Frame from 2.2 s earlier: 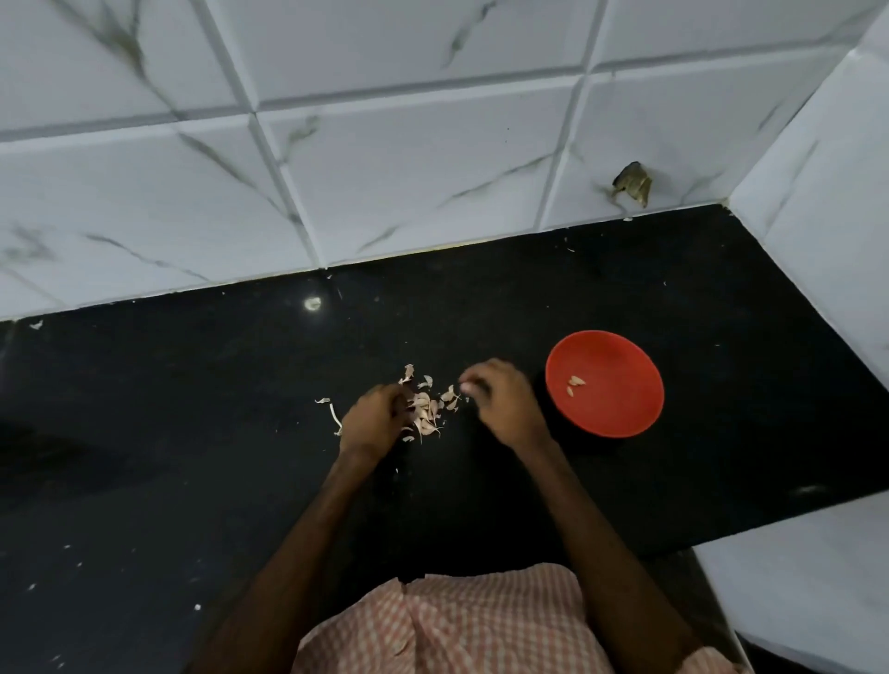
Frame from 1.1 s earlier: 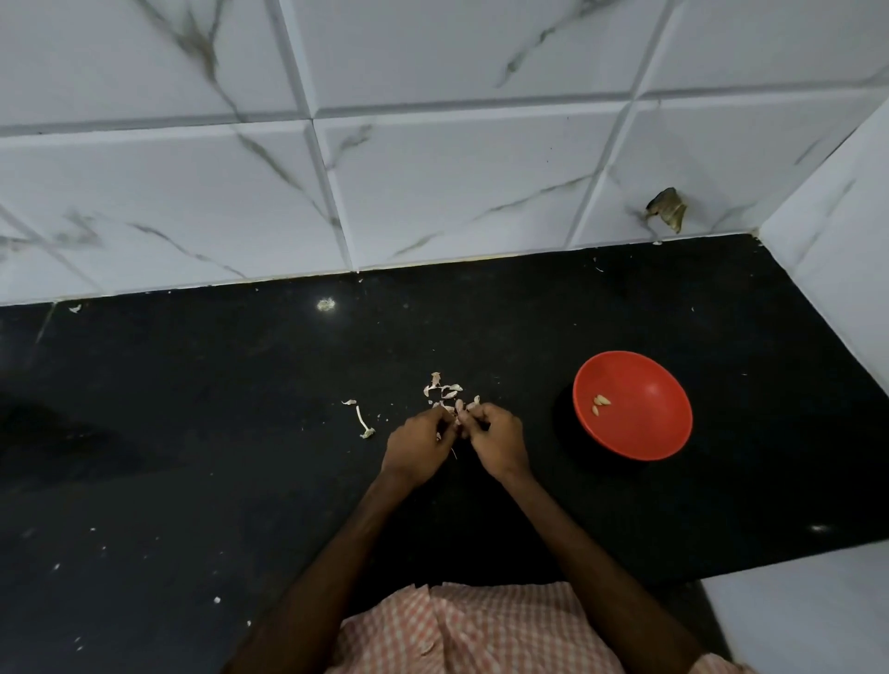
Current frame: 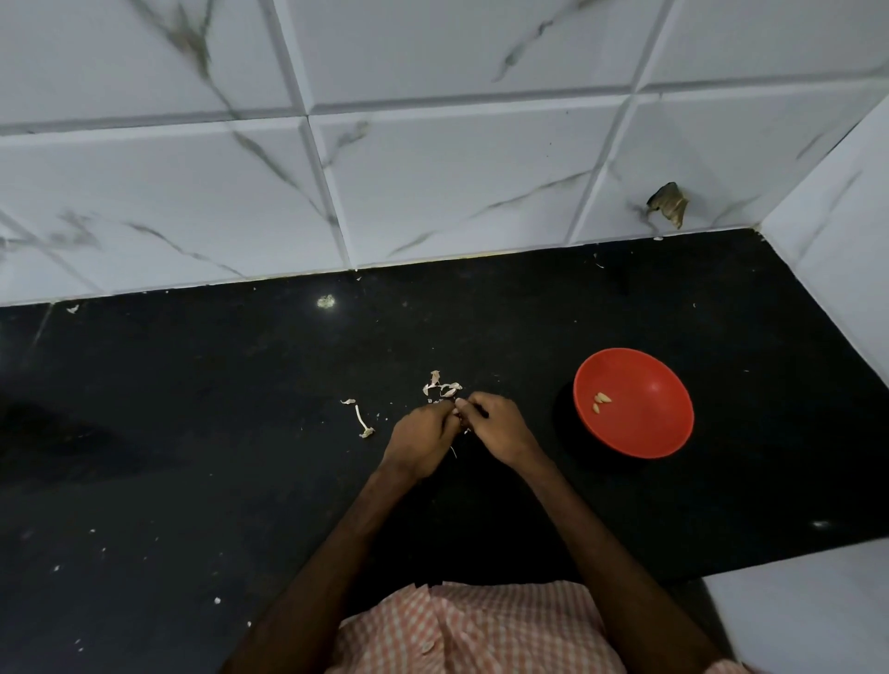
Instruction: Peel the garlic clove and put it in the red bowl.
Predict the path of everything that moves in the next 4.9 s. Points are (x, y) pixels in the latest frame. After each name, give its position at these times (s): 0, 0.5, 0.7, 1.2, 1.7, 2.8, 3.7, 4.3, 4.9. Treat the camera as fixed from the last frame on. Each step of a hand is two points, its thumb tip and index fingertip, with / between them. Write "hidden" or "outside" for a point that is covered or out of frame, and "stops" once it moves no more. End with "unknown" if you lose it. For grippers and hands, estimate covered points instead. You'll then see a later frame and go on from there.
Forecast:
garlic clove: (457, 407) (458, 406) (458, 404) (465, 394) (463, 388) (462, 380) (459, 390) (455, 386) (465, 390)
left hand: (453, 413)/(452, 423) (454, 407)/(455, 424) (450, 407)/(449, 423) (456, 395)/(452, 414) (460, 386)/(460, 400) (460, 383)/(459, 384) (459, 390)/(453, 421) (451, 381)/(447, 412) (462, 386)/(456, 406)
right hand: (459, 403)/(462, 424) (463, 402)/(457, 419) (460, 395)/(457, 422) (468, 384)/(464, 414) (467, 377)/(465, 403) (468, 373)/(471, 389) (466, 378)/(476, 400) (466, 371)/(462, 381) (463, 370)/(452, 393)

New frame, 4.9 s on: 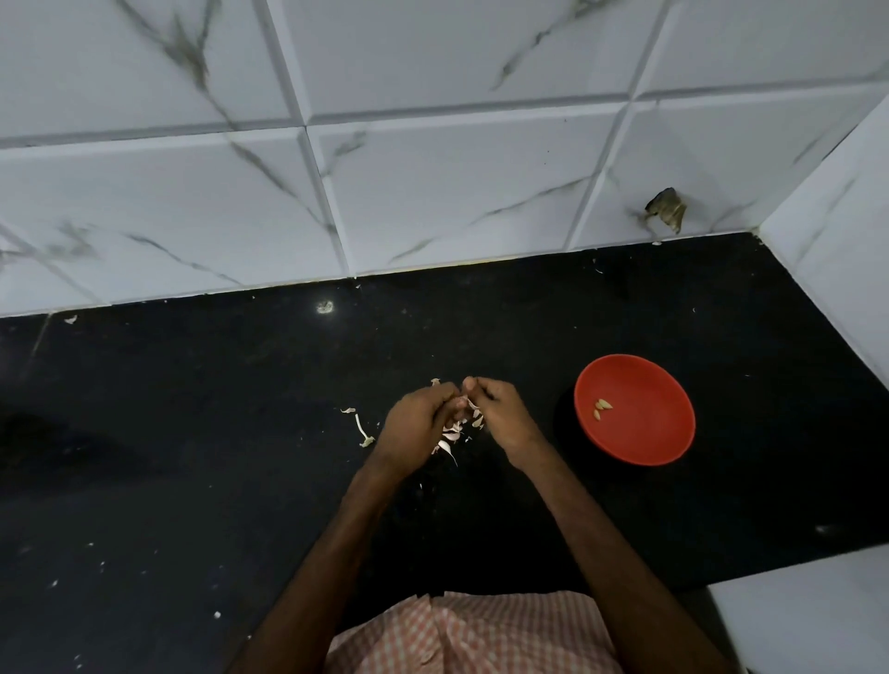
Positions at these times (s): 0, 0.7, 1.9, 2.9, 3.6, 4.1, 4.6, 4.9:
garlic clove: (465, 399) (459, 399) (447, 389) (448, 388) (435, 388) (416, 383) (435, 384) (444, 384)
left hand: (462, 395)/(457, 416) (458, 411)/(453, 414) (446, 395)/(445, 386) (450, 397)/(455, 386) (438, 397)/(440, 383) (417, 387)/(424, 378) (431, 388)/(434, 383) (440, 391)/(443, 382)
right hand: (464, 379)/(452, 402) (462, 392)/(461, 416) (452, 393)/(449, 395) (459, 390)/(452, 394) (468, 389)/(465, 386) (475, 397)/(472, 394) (442, 393)/(443, 387) (451, 393)/(451, 394)

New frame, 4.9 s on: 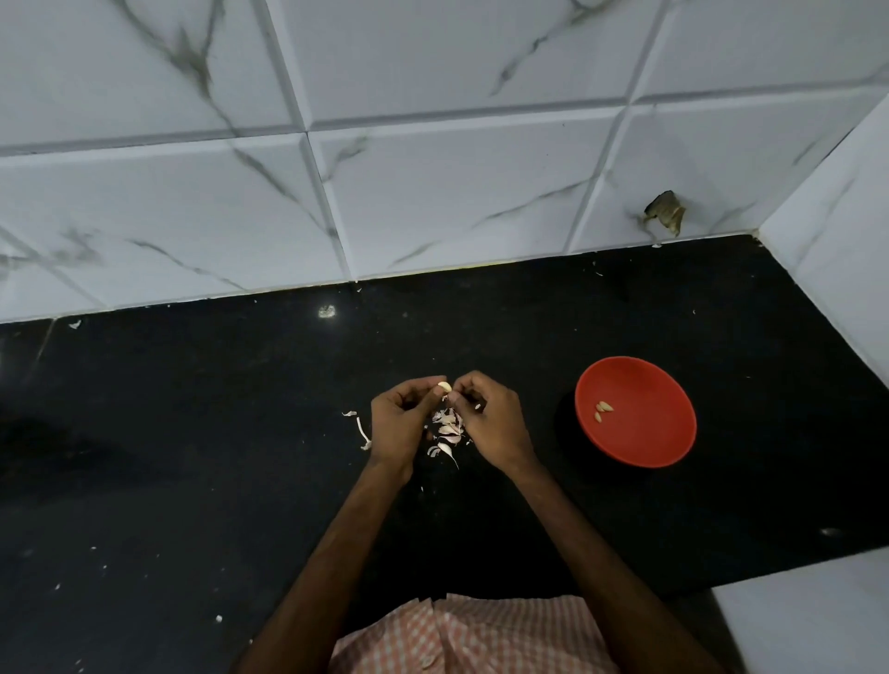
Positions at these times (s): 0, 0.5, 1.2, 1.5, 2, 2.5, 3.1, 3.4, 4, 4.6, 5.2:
garlic clove: (444, 386) (446, 387) (462, 389) (452, 391) (444, 382) (443, 385) (500, 380) (604, 404) stops
left hand: (441, 393)/(444, 385) (440, 394)/(448, 383) (457, 391)/(469, 384) (445, 388)/(448, 386) (438, 382)/(441, 384) (438, 388)/(444, 382) (458, 403)/(470, 393) (457, 430)/(464, 424) (437, 451)/(439, 447) (448, 443)/(448, 441) (448, 439)/(439, 453)
right hand: (451, 396)/(451, 397) (448, 393)/(444, 396) (466, 391)/(455, 406) (461, 397)/(456, 411) (454, 398)/(453, 410) (465, 395)/(462, 394) (511, 388)/(507, 385) (602, 411)/(607, 407) (456, 452)/(461, 444) (460, 445)/(462, 440) (459, 440)/(456, 437)

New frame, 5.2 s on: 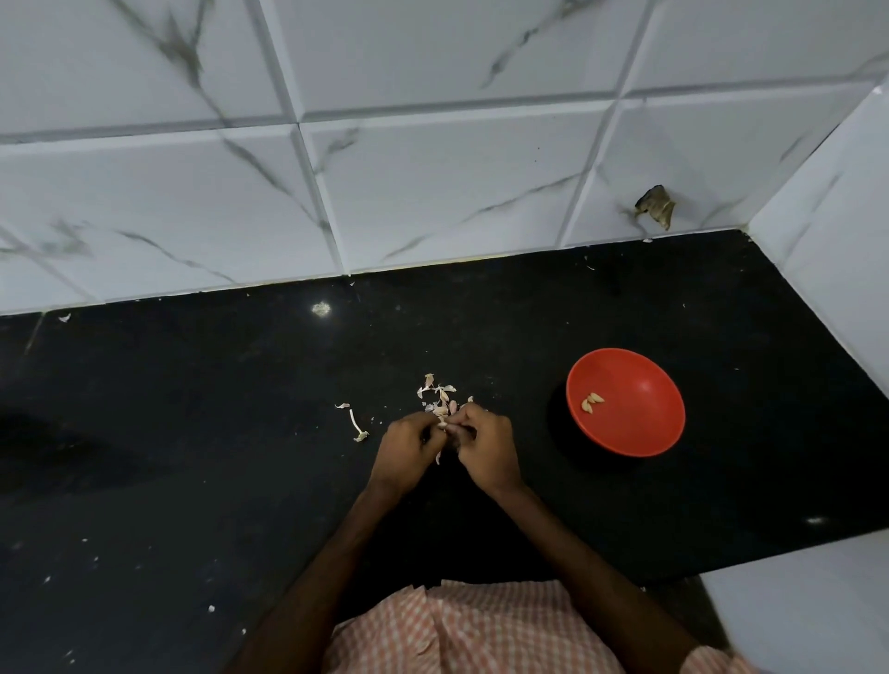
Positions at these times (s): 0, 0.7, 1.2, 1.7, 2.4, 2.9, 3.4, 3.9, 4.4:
garlic clove: (443, 424) (449, 410) (446, 400) (441, 394) (464, 391) (454, 391) (456, 399) (454, 401) (444, 390)
left hand: (440, 429)/(431, 444) (449, 412)/(455, 428) (441, 404)/(444, 424) (445, 400)/(450, 418) (449, 403)/(452, 402) (449, 395)/(450, 416) (451, 400)/(448, 417) (447, 402)/(447, 409) (439, 382)/(436, 410)
right hand: (452, 430)/(448, 428) (454, 413)/(451, 410) (450, 405)/(447, 401) (448, 397)/(442, 399) (472, 384)/(463, 383) (456, 395)/(451, 391) (460, 392)/(461, 421) (457, 392)/(446, 417) (448, 384)/(449, 404)

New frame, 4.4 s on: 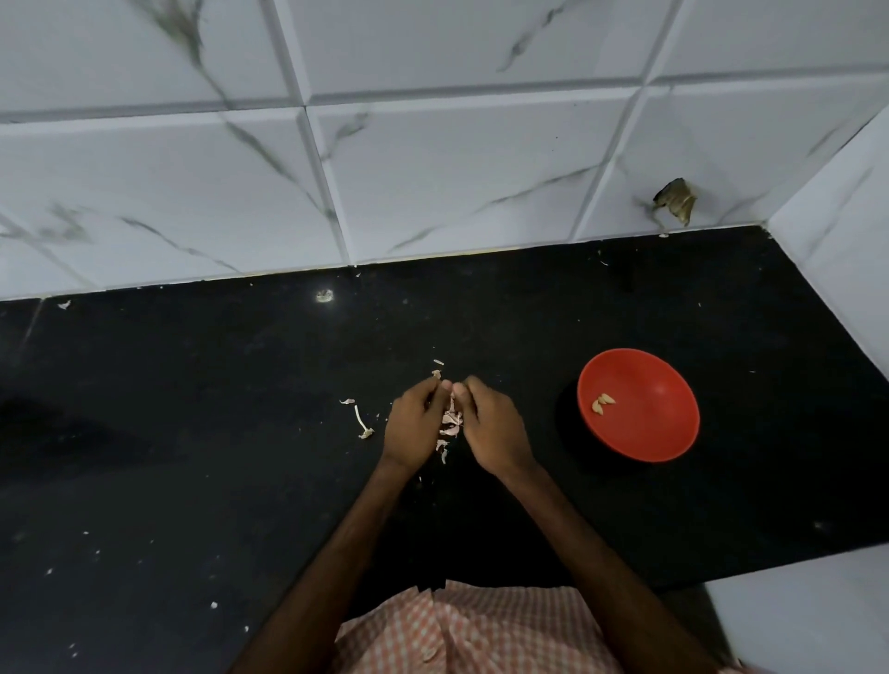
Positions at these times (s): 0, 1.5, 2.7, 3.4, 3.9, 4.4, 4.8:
right hand: (457, 385)/(458, 405) (471, 375)/(472, 411) (467, 382)/(459, 388) (469, 379)/(467, 390) (465, 379)/(462, 389) (461, 389)/(456, 386) (454, 393)/(451, 391)

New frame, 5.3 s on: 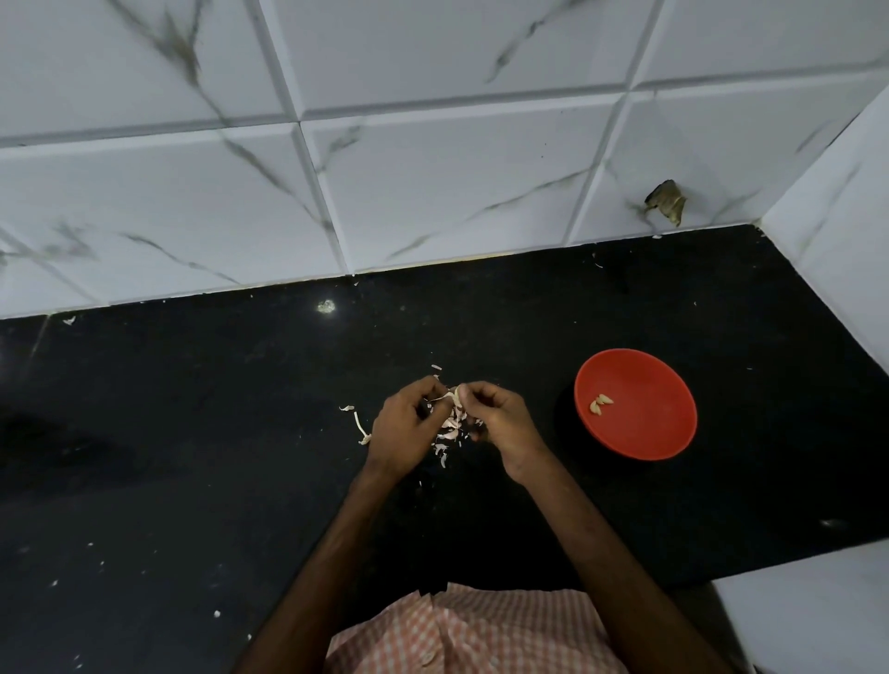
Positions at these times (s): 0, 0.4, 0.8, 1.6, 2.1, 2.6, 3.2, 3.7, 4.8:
garlic clove: (457, 395) (473, 393) (588, 386) (605, 400) stops
garlic clove: hidden hidden hidden (474, 417) (474, 419) (456, 411) (457, 415) (453, 417) (456, 408)
piece of papery garlic skin: hidden (453, 398) (503, 404) (520, 398) stops
left hand: (450, 400)/(449, 408) (450, 399)/(446, 409) (502, 406)/(508, 403) (444, 441)/(438, 422) (447, 425)/(438, 426) (455, 425)/(451, 426) (455, 429)/(451, 437) (445, 425)/(455, 425) (449, 406)/(454, 432)
right hand: (459, 391)/(450, 397) (477, 395)/(460, 389) (595, 388)/(597, 383) (484, 425)/(463, 397) (482, 417)/(477, 416) (456, 411)/(462, 435) (456, 409)/(454, 435) (458, 416)/(453, 415) (465, 413)/(464, 411)

